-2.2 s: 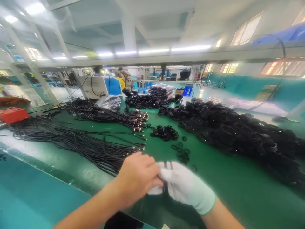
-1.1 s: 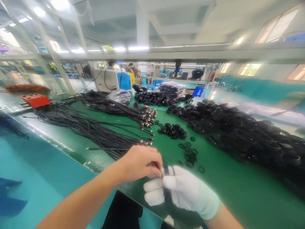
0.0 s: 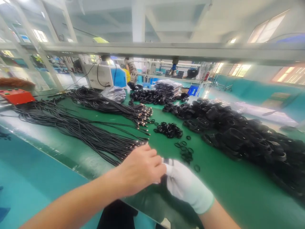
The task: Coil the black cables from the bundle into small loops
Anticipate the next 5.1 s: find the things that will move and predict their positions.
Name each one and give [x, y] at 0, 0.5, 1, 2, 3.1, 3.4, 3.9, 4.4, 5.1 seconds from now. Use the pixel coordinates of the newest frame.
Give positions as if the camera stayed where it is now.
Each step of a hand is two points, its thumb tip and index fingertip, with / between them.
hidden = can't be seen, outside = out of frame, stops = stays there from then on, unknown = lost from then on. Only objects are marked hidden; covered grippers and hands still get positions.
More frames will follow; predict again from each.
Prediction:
black cable: [164, 173] [166, 191] [161, 183] [166, 182] [161, 181] [163, 166] [163, 169] [162, 168] [202, 147]
left hand: [164, 174]/[156, 173] [160, 171]/[156, 174] [155, 166]/[156, 168] [159, 177]/[166, 176] [157, 167]/[169, 169] [157, 161]/[166, 163] [158, 161]/[161, 158] [155, 161]/[160, 162] [179, 146]/[179, 145]
right hand: [162, 165]/[158, 163] [162, 180]/[150, 187] [158, 178]/[147, 182] [165, 201]/[159, 211] [160, 186]/[151, 160] [155, 184]/[149, 161] [158, 168]/[151, 167] [155, 172]/[152, 171] [207, 140]/[194, 138]

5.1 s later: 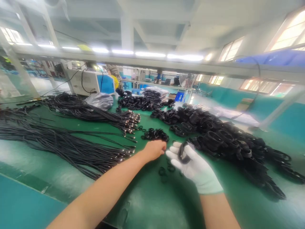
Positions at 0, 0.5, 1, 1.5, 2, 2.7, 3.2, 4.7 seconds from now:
black cable: [183, 153] [167, 154] [163, 167] [162, 164] [150, 172] [165, 169] [157, 168] [148, 163]
small black ring band: [165, 151] [156, 158] hidden hidden hidden hidden hidden hidden
left hand: [165, 152]/[165, 151] [160, 155]/[156, 161] [146, 176]/[147, 175] [139, 175]/[147, 164] [147, 192]/[155, 168] [148, 170]/[150, 175] [149, 161]/[158, 152] [146, 151]/[148, 152]
right hand: [186, 146]/[177, 144] [156, 154]/[161, 150] [159, 183]/[154, 172] [155, 164]/[152, 157] [145, 189]/[144, 165] [162, 183]/[154, 164] [153, 183]/[143, 167] [148, 167]/[144, 159]

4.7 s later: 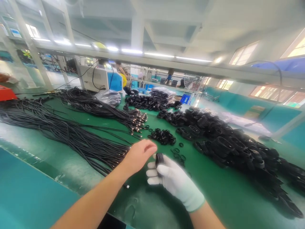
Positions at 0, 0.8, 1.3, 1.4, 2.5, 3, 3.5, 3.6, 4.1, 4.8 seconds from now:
black cable: [160, 162] [155, 165] [164, 163] [163, 164] [187, 128] hidden hidden hidden hidden [110, 139]
left hand: [157, 150]/[158, 151] [148, 161]/[158, 158] [157, 153]/[161, 147] [158, 161]/[164, 152] [153, 152]/[155, 153] [153, 161]/[154, 159] [84, 140]/[85, 136] [85, 141]/[83, 135] [77, 135]/[75, 131] [88, 129]/[89, 127]
right hand: [160, 166]/[154, 157] [155, 175]/[149, 160] [171, 155]/[154, 161] [167, 154]/[153, 163] [185, 130]/[189, 125] unknown

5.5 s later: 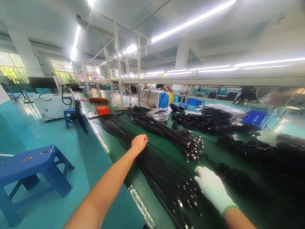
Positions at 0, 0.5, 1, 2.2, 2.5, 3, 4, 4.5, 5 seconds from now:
black cable: [164, 157] [173, 158] [179, 156] outside outside [297, 228] outside outside outside
left hand: [149, 143]/[148, 140] [161, 149]/[161, 147] [161, 147]/[161, 144] outside/[250, 228] outside [230, 196]/[231, 198] outside outside [231, 228]/outside
right hand: [199, 176]/[197, 173] [204, 184]/[200, 184] [216, 180]/[212, 180] outside outside unknown

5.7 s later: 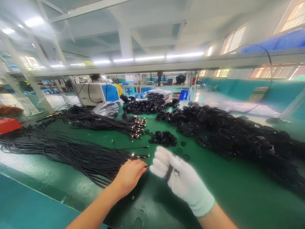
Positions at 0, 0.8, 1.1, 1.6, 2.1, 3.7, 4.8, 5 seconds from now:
black cable: [169, 173] [158, 186] [165, 172] [153, 197] [154, 193] [150, 222] [152, 180] [154, 178]
left hand: [146, 169]/[148, 175] [142, 176]/[145, 184] [145, 186]/[146, 194] [151, 179]/[148, 181] [147, 175]/[150, 178] [141, 210]/[154, 201] [146, 171]/[154, 167] [150, 168]/[151, 165]
right hand: [170, 158]/[162, 153] [159, 169]/[153, 164] [167, 157]/[161, 151] [148, 190]/[138, 191] [151, 191]/[140, 194] outside [143, 190]/[139, 172] [150, 176]/[142, 173]

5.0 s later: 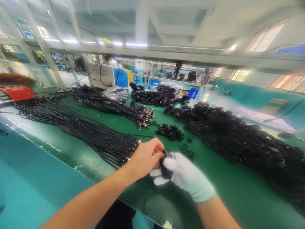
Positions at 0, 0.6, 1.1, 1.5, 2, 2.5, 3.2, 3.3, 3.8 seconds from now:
black cable: [166, 164] [165, 169] [166, 168] [168, 165] [164, 167] [211, 149] [200, 151] [197, 151] [178, 154]
left hand: [162, 155]/[163, 153] [160, 161]/[160, 158] [157, 158]/[166, 156] [160, 171]/[162, 167] [159, 160]/[161, 163] [170, 157]/[172, 158] [167, 152]/[165, 153] [168, 149]/[164, 151] [166, 157]/[164, 159]
right hand: [164, 162]/[154, 158] [160, 166]/[154, 170] [160, 166]/[154, 166] [163, 163]/[159, 163] [157, 173]/[153, 169] [208, 143]/[203, 140] [194, 148]/[191, 143] [191, 148]/[188, 144] [176, 156]/[171, 152]

